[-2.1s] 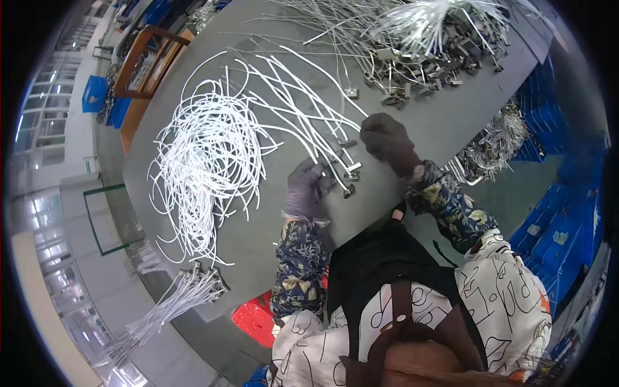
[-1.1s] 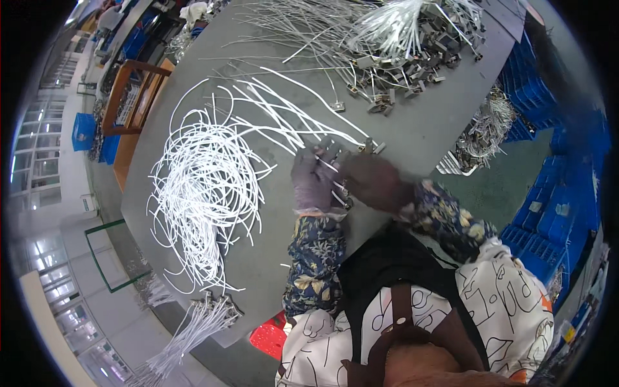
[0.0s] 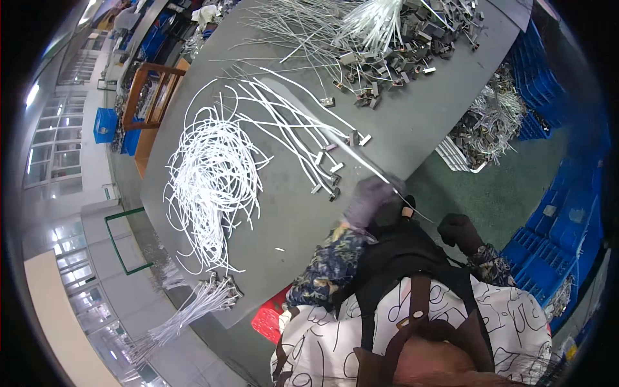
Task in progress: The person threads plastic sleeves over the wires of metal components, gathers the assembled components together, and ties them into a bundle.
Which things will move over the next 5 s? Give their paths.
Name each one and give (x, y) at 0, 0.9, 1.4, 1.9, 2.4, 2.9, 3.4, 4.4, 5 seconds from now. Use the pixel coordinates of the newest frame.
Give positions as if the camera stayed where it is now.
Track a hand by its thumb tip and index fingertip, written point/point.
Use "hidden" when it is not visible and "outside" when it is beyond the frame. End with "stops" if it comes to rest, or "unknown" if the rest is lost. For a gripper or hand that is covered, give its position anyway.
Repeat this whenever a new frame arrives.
metal component with wire: hidden hidden (370, 94) (389, 95) (407, 200) (409, 201) (424, 196) hidden hidden
white plastic sleeve: hidden (248, 160) (252, 136) (313, 128) (322, 119) (293, 100) (329, 132) hidden hidden
metal component with wire: hidden hidden hidden hidden hidden hidden hidden (399, 146) (421, 211)
white plastic sleeve: hidden hidden hidden hidden hidden hidden hidden (329, 128) (343, 114)
left hand: (387, 180)/(390, 178) (264, 175)/(269, 180) (271, 160)/(277, 158) (363, 163)/(364, 160) (362, 133)/(363, 133) (328, 116)/(333, 117) (369, 148)/(367, 148) (376, 160)/(379, 156) (367, 138)/(369, 134)
right hand: (445, 227)/(446, 231) (380, 102)/(385, 95) (382, 119)/(385, 94) (416, 139)/(419, 140) (451, 258)/(449, 254) (468, 254)/(467, 257) (444, 209)/(444, 206) (424, 196)/(425, 194) (469, 274)/(470, 274)

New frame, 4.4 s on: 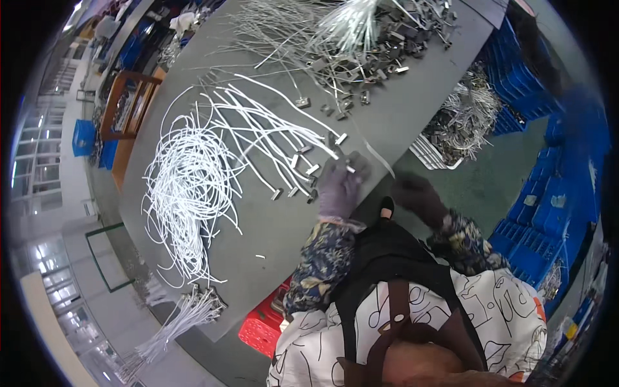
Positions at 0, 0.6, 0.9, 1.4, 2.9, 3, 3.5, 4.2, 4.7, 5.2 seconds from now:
metal component with wire: (368, 145) (397, 208) (395, 200) (416, 217) hidden hidden hidden hidden hidden hidden
white plastic sleeve: (295, 134) (308, 118) (257, 108) (346, 140) hidden hidden hidden hidden hidden hidden
white plastic sleeve: hidden hidden hidden hidden (289, 157) (284, 147) (262, 130) (321, 145) hidden hidden
white plastic sleeve: hidden hidden hidden hidden hidden hidden hidden hidden (226, 168) (260, 177)
left hand: (344, 161)/(348, 157) (334, 139)/(336, 135) (288, 121)/(295, 120) (379, 181)/(379, 180) (367, 148)/(363, 142) (348, 136)/(349, 133) (300, 105)/(307, 108) (346, 163)/(346, 162) (242, 194)/(236, 197) (252, 216)/(250, 213)
right hand: (398, 192)/(398, 190) (454, 265)/(455, 265) (457, 259)/(459, 260) (445, 251)/(445, 250) (432, 242)/(430, 239) (449, 256)/(447, 252) (454, 254)/(454, 252) (402, 197)/(397, 192) (360, 138)/(360, 124) (373, 151)/(377, 148)

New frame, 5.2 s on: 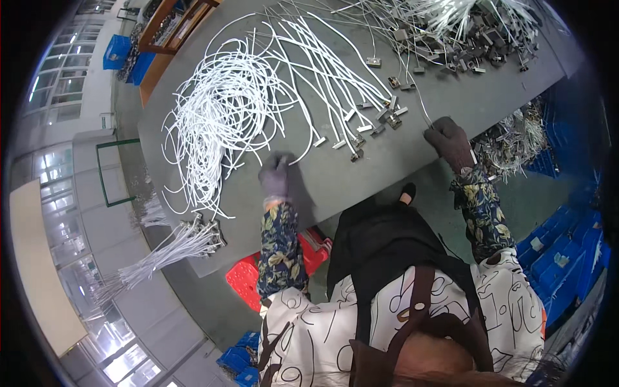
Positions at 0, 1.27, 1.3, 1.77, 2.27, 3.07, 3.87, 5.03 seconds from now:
metal component with wire: (418, 92) (430, 194) (429, 194) (414, 179) (442, 212) hidden hidden hidden
white plastic sleeve: (308, 121) (368, 70) (363, 65) (341, 40) (411, 113) hidden hidden hidden
metal component with wire: hidden hidden hidden hidden hidden (410, 74) (438, 142) (425, 177)
white plastic sleeve: hidden hidden hidden hidden hidden (268, 109) (375, 88) (340, 59)
left hand: (287, 157)/(284, 154) (398, 106)/(401, 108) (392, 102)/(396, 104) (368, 67)/(368, 69) (429, 170)/(431, 167) (290, 127)/(281, 130) (433, 133)/(433, 130) (383, 85)/(386, 85)
right hand: (432, 135)/(436, 134) (455, 261)/(455, 260) (458, 262)/(457, 261) (454, 258)/(456, 263) (457, 248)/(458, 254) (415, 103)/(415, 85) (457, 243)/(457, 241) (459, 267)/(459, 266)

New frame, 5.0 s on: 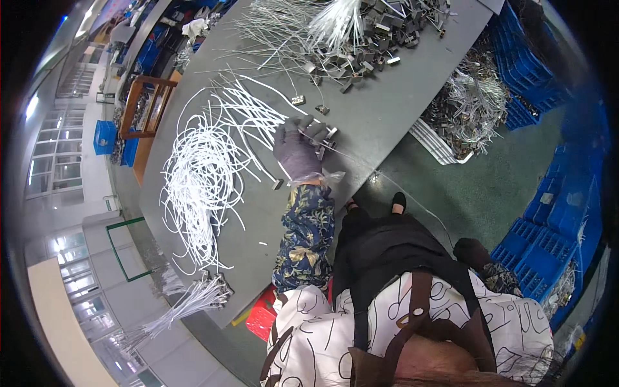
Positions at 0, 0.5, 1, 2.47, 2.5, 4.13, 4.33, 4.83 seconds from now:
metal component with wire: (392, 181) (420, 204) hidden hidden hidden hidden hidden hidden
white plastic sleeve: (253, 114) (311, 147) hidden hidden hidden hidden hidden hidden
metal component with wire: (321, 106) (321, 106) (321, 106) (417, 208) (418, 209) hidden hidden hidden
white plastic sleeve: hidden hidden (231, 158) (334, 130) (328, 138) hidden hidden hidden
metal component with wire: hidden hidden hidden hidden hidden (382, 190) (375, 190) (364, 189)
white plastic sleeve: hidden hidden hidden hidden hidden (253, 126) (232, 115) (225, 121)
left hand: (294, 119)/(300, 117) (345, 155)/(352, 156) (256, 163)/(251, 168) (395, 186)/(394, 184) (381, 176)/(381, 175) (286, 128)/(288, 125) (256, 118)/(261, 118) (247, 129)/(252, 129)
right hand: (456, 254)/(457, 253) (439, 231)/(439, 230) (331, 130)/(337, 111) (440, 230)/(440, 235) (439, 229)/(440, 234) (424, 240)/(428, 240) (437, 241)/(441, 249) (437, 243)/(441, 248)

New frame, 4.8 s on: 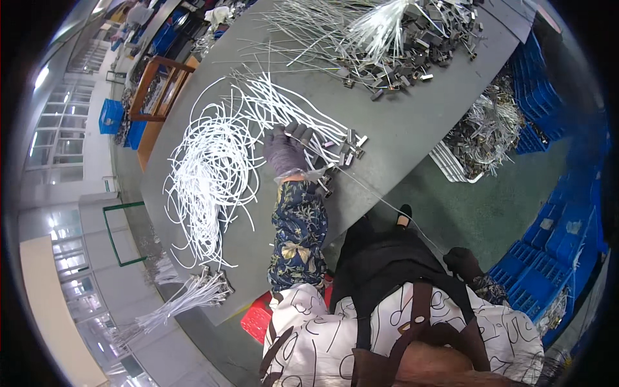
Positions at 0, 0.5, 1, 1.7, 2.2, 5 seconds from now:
metal component with wire: (382, 200) (384, 204) (409, 211) (341, 158) hidden hidden
white plastic sleeve: (253, 114) (270, 132) (306, 138) hidden hidden hidden
metal component with wire: hidden hidden hidden hidden (381, 88) (429, 195)
white plastic sleeve: hidden hidden hidden hidden (261, 166) (357, 149)
left hand: (276, 126)/(280, 126) (297, 148)/(298, 147) (321, 156)/(328, 155) (291, 158)/(291, 159) (279, 179)/(276, 181) (390, 174)/(392, 168)
right hand: (447, 259)/(450, 265) (454, 259)/(457, 263) (449, 256)/(452, 259) (355, 179)/(352, 162) (394, 117)/(397, 102) (421, 191)/(421, 176)

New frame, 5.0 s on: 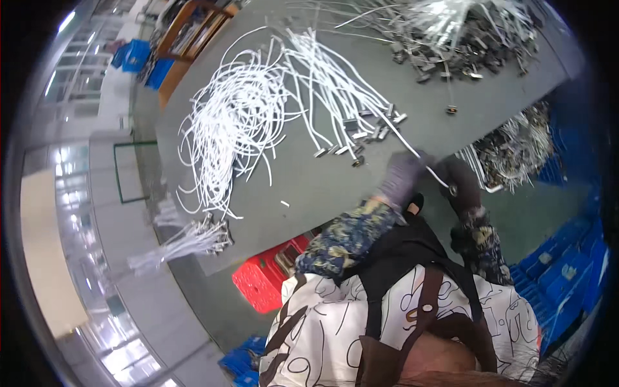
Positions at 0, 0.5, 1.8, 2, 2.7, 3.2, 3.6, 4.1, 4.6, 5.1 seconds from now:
metal component with wire: hidden (453, 83) (431, 190) (448, 229) hidden hidden hidden hidden hidden hidden
white plastic sleeve: hidden (262, 149) (368, 80) (410, 137) hidden hidden hidden hidden hidden hidden
metal component with wire: hidden hidden (403, 90) (403, 90) (403, 90) (396, 74) (422, 192) (419, 187) (443, 221) (372, 133)
white plastic sleeve: hidden hidden hidden hidden (273, 138) (294, 132) (345, 97) (312, 68) (389, 141) hidden
left hand: (419, 159)/(422, 153) (285, 169)/(279, 172) (404, 124)/(405, 117) (443, 206)/(448, 206) (301, 128)/(291, 128) (322, 154)/(325, 154) (390, 120)/(395, 119) (341, 77)/(346, 78) (422, 177)/(424, 177) (318, 109)/(311, 112)
right hand: (444, 183)/(448, 169) (447, 107)/(453, 105) (462, 257)/(462, 263) (457, 251)/(458, 256) (397, 127)/(392, 107) (415, 115)/(417, 105) (445, 245)/(446, 246) (465, 256)/(466, 262) (455, 249)/(459, 252) (382, 145)/(383, 126)

